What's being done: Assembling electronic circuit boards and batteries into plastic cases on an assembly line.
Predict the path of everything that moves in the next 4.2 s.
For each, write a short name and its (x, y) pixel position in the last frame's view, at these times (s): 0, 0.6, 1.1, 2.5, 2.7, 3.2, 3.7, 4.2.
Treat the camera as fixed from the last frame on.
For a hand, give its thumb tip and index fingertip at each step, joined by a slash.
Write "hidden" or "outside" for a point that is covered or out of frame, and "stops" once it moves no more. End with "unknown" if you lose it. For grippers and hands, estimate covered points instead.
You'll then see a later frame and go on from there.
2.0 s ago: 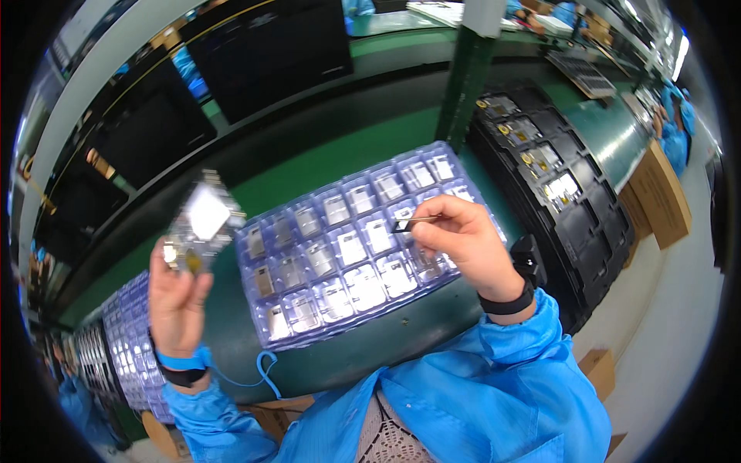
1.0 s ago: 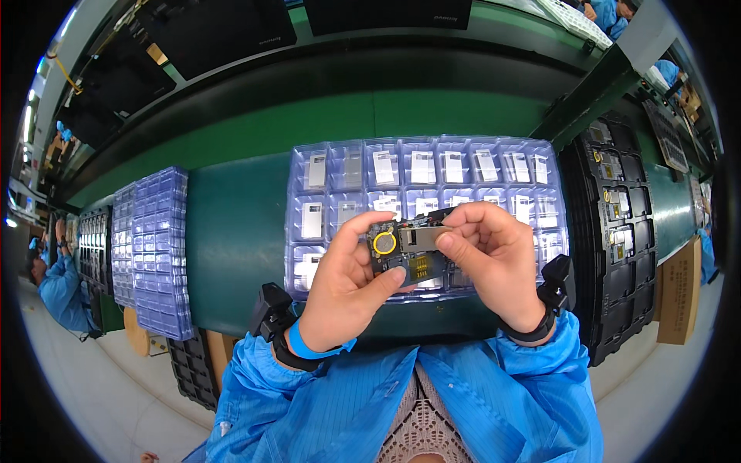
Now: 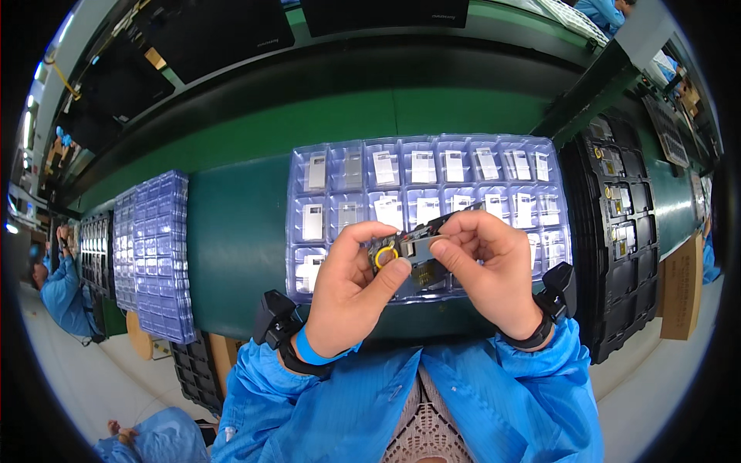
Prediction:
circuit board with yellow ring: (419, 245) (424, 244) (424, 253) (427, 249) (426, 251) (425, 254) (424, 255) (526, 249)
small metal shield plate: (420, 248) (425, 253) (428, 255) (431, 250) (430, 253) (433, 251) (442, 245) (572, 248)
left hand: (404, 268)/(393, 228) (399, 264)/(384, 240) (401, 266)/(386, 241) (401, 261)/(387, 237) (402, 260)/(388, 238) (401, 256)/(388, 235) (402, 248)/(389, 227) (321, 235)/(308, 200)
right hand: (442, 243)/(445, 234) (443, 249)/(453, 238) (447, 248)/(466, 230) (447, 243)/(465, 218) (440, 254)/(453, 230) (441, 250)/(452, 233) (454, 236)/(461, 208) (563, 250)/(575, 211)

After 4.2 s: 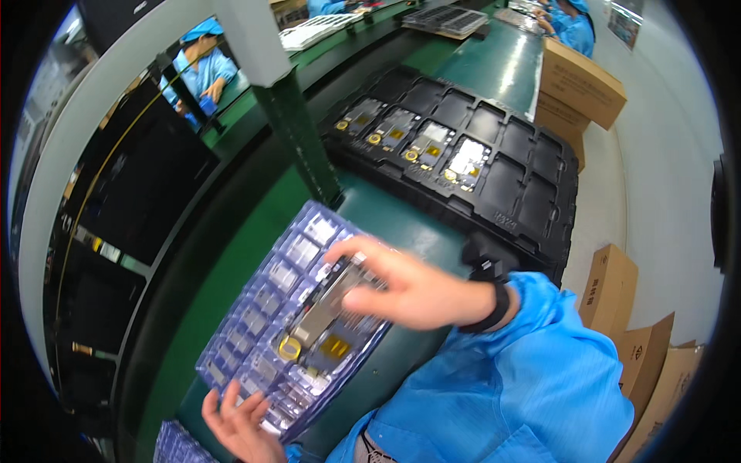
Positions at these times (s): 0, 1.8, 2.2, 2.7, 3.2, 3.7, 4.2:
circuit board with yellow ring: (330, 321) (496, 159) (495, 177) (501, 182) stops
small metal shield plate: (315, 321) hidden (491, 178) (521, 197) hidden hidden hidden
left hand: (231, 408)/(216, 392) (242, 419)/(240, 412) outside (401, 367)/(421, 348) (416, 354)/(423, 336) (436, 330)/(437, 316) (435, 312)/(439, 291)
right hand: (347, 301)/(332, 262) (509, 147)/(513, 146) (509, 155)/(512, 153) (538, 246)/(545, 239) unknown

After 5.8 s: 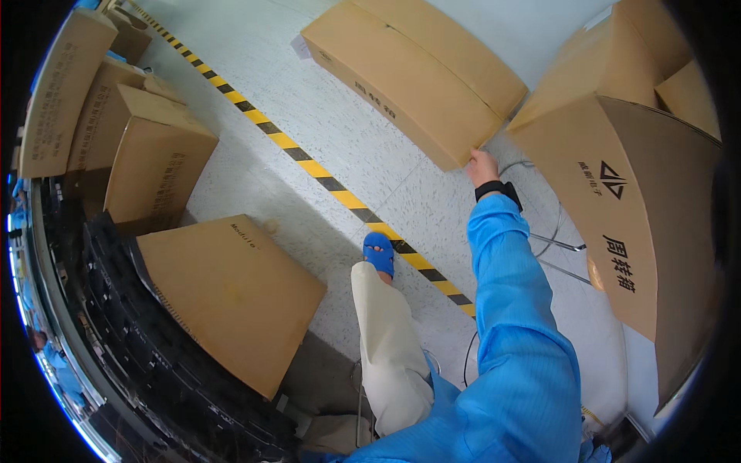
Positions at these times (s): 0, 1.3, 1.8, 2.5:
open cardboard box with printed characters: (625, 64) (625, 64) (625, 64) (654, 159)
right hand: (468, 155)/(470, 154) (461, 145)/(473, 126) (525, 386)/(532, 370) unknown

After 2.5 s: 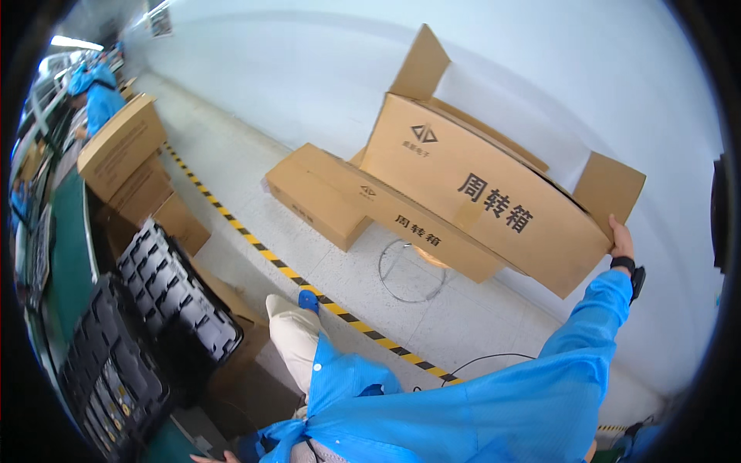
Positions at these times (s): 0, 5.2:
open cardboard box with printed characters: (486, 191) (310, 168)
right hand: (611, 215)/(608, 219) (345, 240)/(345, 227)

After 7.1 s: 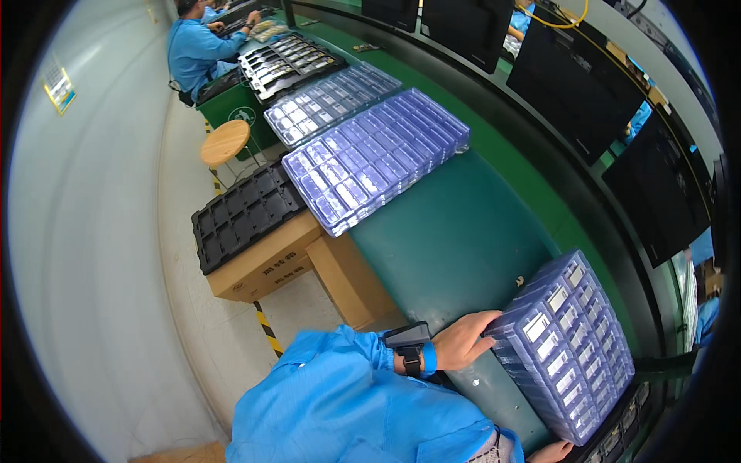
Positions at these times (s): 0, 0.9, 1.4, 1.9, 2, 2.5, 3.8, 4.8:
clear plastic compartment tray: (571, 341) (571, 341) (571, 341) (571, 341) (571, 341) (571, 341) (574, 343) (604, 343)
small metal shield plate: (575, 275) (575, 275) (575, 275) (575, 275) (575, 275) (575, 275) (575, 275) (613, 261)
small metal shield plate: (557, 299) (557, 299) (557, 299) (557, 299) (557, 299) (557, 299) (557, 299) (597, 300)
small metal shield plate: (536, 328) (536, 328) (536, 328) (536, 328) (536, 328) (536, 328) (536, 328) (560, 320)
left hand: (491, 342)/(499, 313) (492, 330)/(492, 318) (491, 331)/(493, 322) (489, 332)/(492, 324) (489, 333)/(492, 325) (485, 319)/(489, 301) (522, 301)/(529, 281) (554, 311)/(561, 276)
right hand: (570, 440)/(570, 438) (572, 431)/(576, 426) (578, 428)/(581, 423) (574, 432)/(575, 429) (572, 434)/(571, 432) (572, 436)/(576, 429) (589, 430)/(595, 419) (619, 435)/(626, 425)

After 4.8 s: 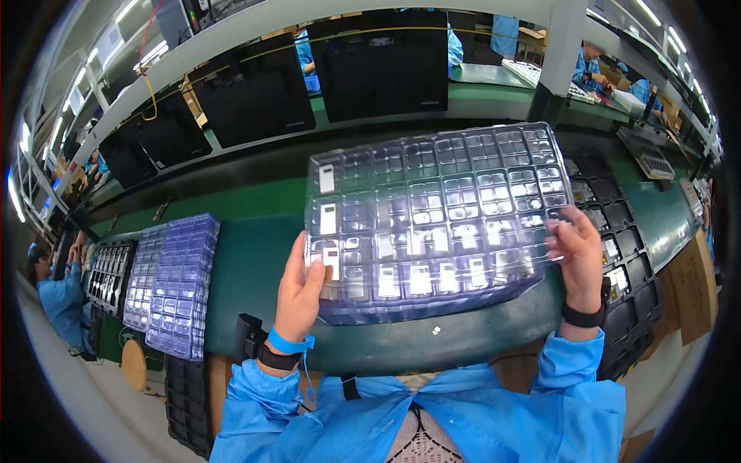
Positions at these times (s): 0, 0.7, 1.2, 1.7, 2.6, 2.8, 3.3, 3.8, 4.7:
clear plastic compartment tray: (438, 211) (501, 119) (476, 99) (454, 83) (346, 235) (304, 262) (177, 292) (185, 280) (187, 275)
small metal shield plate: (326, 177) (362, 223) stops
small metal shield plate: (329, 219) (311, 237) (303, 253) (298, 265) hidden hidden (355, 251) stops
small metal shield plate: (331, 262) (385, 247) stops
left hand: (316, 264)/(305, 237) (356, 282)/(333, 248) (306, 269)/(303, 254) (300, 270)/(291, 266) (201, 275)/(242, 257) (202, 313)/(222, 300) (148, 342)/(152, 340) (162, 323)/(139, 317) (189, 286)/(175, 276)
right hand: (566, 224)/(564, 207) (652, 127)/(646, 92) unknown

